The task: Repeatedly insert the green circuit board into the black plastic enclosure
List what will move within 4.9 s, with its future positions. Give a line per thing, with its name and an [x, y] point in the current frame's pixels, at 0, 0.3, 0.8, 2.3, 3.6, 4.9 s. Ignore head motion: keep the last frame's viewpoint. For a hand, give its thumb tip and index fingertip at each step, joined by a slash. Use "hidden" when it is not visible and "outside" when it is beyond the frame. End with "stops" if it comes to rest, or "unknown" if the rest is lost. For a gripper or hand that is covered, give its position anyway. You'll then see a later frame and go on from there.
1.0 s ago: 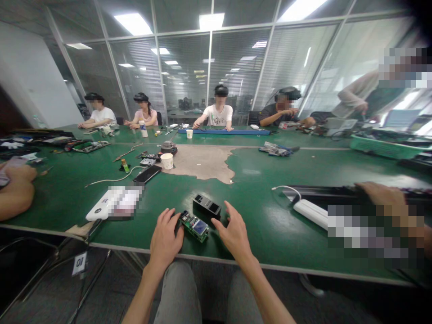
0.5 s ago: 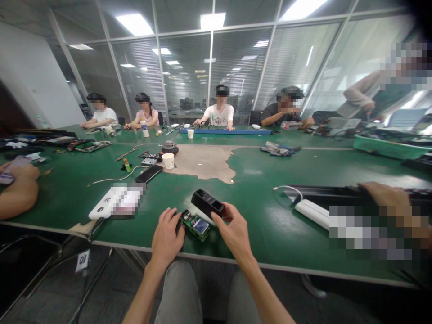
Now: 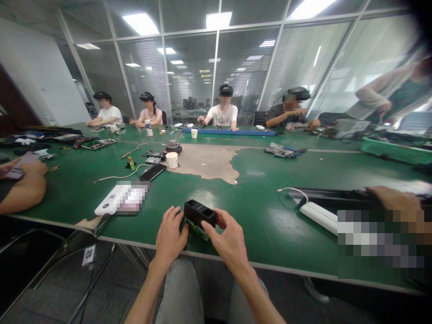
black plastic enclosure: [199, 214] [198, 218] [202, 225] [213, 211] [210, 203] [202, 218]
green circuit board: [198, 230] [200, 227] [202, 222] [202, 222] [202, 222] hidden
left hand: [184, 223]/[187, 212] [184, 224]/[186, 211] [178, 226]/[184, 208] [183, 231]/[186, 205] [198, 227]/[182, 197] [188, 225]/[178, 197]
right hand: [206, 222]/[211, 212] [206, 230]/[211, 215] [205, 238]/[214, 216] [218, 216]/[222, 205] [217, 211]/[229, 197] [205, 226]/[214, 209]

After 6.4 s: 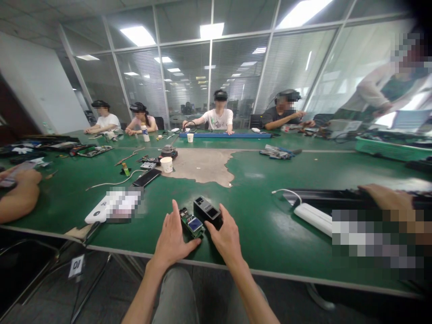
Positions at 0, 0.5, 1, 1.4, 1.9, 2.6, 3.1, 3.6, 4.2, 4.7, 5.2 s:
black plastic enclosure: [208, 212] [209, 209] [190, 212] [188, 219] [189, 225] [206, 208] [205, 213] [206, 213] [195, 210] [189, 215] [189, 226]
left hand: [198, 239]/[174, 202] [184, 233]/[170, 202] [177, 226]/[162, 202] [175, 227]/[162, 202] [176, 227]/[166, 202] [176, 227]/[167, 202] [176, 228]/[168, 202] [176, 228]/[168, 203] [175, 227]/[168, 203] [174, 227]/[168, 203] [173, 225]/[176, 207]
right hand: [210, 221]/[220, 204] [213, 219]/[219, 209] [193, 220]/[199, 210] [190, 231]/[200, 215] [191, 235]/[200, 216] [210, 220]/[215, 206] [209, 222]/[214, 209] [209, 224]/[219, 208] [200, 222]/[205, 211] [192, 225]/[199, 212] [193, 237]/[200, 220]

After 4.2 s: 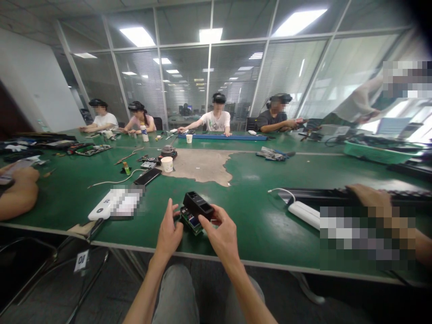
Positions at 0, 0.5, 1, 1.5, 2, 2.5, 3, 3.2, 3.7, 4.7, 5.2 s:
black plastic enclosure: [198, 206] [192, 211] [192, 222] [193, 221] [203, 187] [206, 206] [206, 209] [205, 208] [207, 209] [193, 211] [193, 221]
left hand: [178, 223]/[171, 199] [177, 222]/[171, 200] [177, 221]/[179, 203] [181, 214]/[179, 203] [178, 213]/[175, 201] [181, 214]/[179, 203] [182, 214]/[179, 202] [179, 212]/[177, 202] [180, 213]/[179, 203] [179, 212]/[176, 201] [179, 213]/[181, 204]
right hand: [204, 216]/[207, 206] [196, 220]/[201, 208] [196, 231]/[202, 216] [195, 230]/[200, 216] [209, 200]/[215, 186] [211, 216]/[214, 205] [212, 218]/[221, 204] [213, 219]/[222, 204] [212, 216]/[216, 207] [197, 221]/[203, 208] [196, 231]/[203, 214]

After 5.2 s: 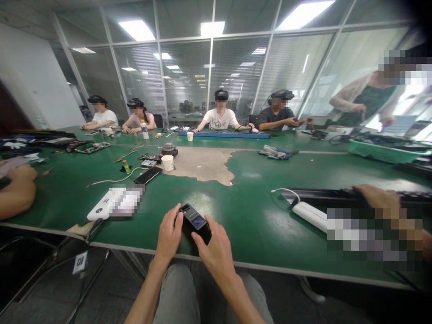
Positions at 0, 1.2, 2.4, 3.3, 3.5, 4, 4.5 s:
black plastic enclosure: [195, 222] [208, 204] [210, 209] [211, 202] [199, 205] [192, 209] [191, 218]
left hand: [180, 214]/[182, 205] [178, 213]/[175, 202] [198, 230]/[178, 199] [187, 217]/[171, 199] [181, 214]/[169, 198] [178, 214]/[169, 199] [180, 213]/[174, 199]
right hand: [198, 233]/[205, 216] [211, 213]/[214, 202] [213, 218]/[217, 207] [213, 212]/[218, 202] [202, 215]/[207, 204] [192, 218]/[199, 205] [192, 228]/[200, 212]

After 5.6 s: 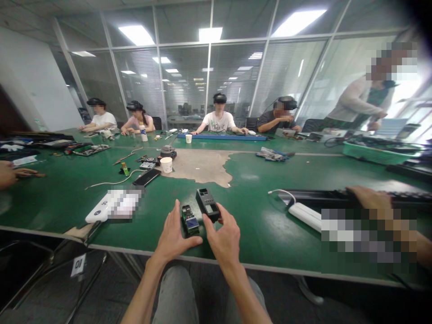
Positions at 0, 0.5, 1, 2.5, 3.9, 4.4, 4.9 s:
black plastic enclosure: [208, 204] [208, 216] [208, 214] [192, 213] [209, 196] [213, 213] [213, 213]
left hand: [199, 238]/[179, 202] [195, 237]/[179, 202] [195, 235]/[179, 201] [177, 215]/[171, 202] [194, 228]/[176, 201] [199, 237]/[180, 202] [197, 235]/[181, 202]
right hand: [208, 216]/[216, 203] [208, 224]/[214, 213] [210, 223]/[218, 211] [191, 222]/[199, 210] [211, 210]/[220, 196] [212, 220]/[218, 211] [211, 222]/[223, 208]

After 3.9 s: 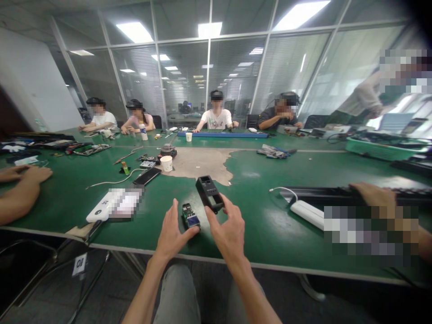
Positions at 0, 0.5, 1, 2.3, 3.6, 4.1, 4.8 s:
black plastic enclosure: [209, 194] [213, 211] [213, 212] [203, 201] [192, 218] [209, 199] [213, 211]
left hand: [194, 227]/[176, 200] [199, 236]/[180, 200] [198, 234]/[181, 201] [178, 216]/[168, 200] [184, 217]/[180, 203] [198, 234]/[178, 200] [200, 234]/[181, 200]
right hand: [211, 208]/[220, 194] [213, 219]/[218, 209] [211, 220]/[223, 207] [207, 214]/[214, 202] [192, 229]/[198, 216] [210, 209]/[216, 197] [213, 220]/[222, 207]

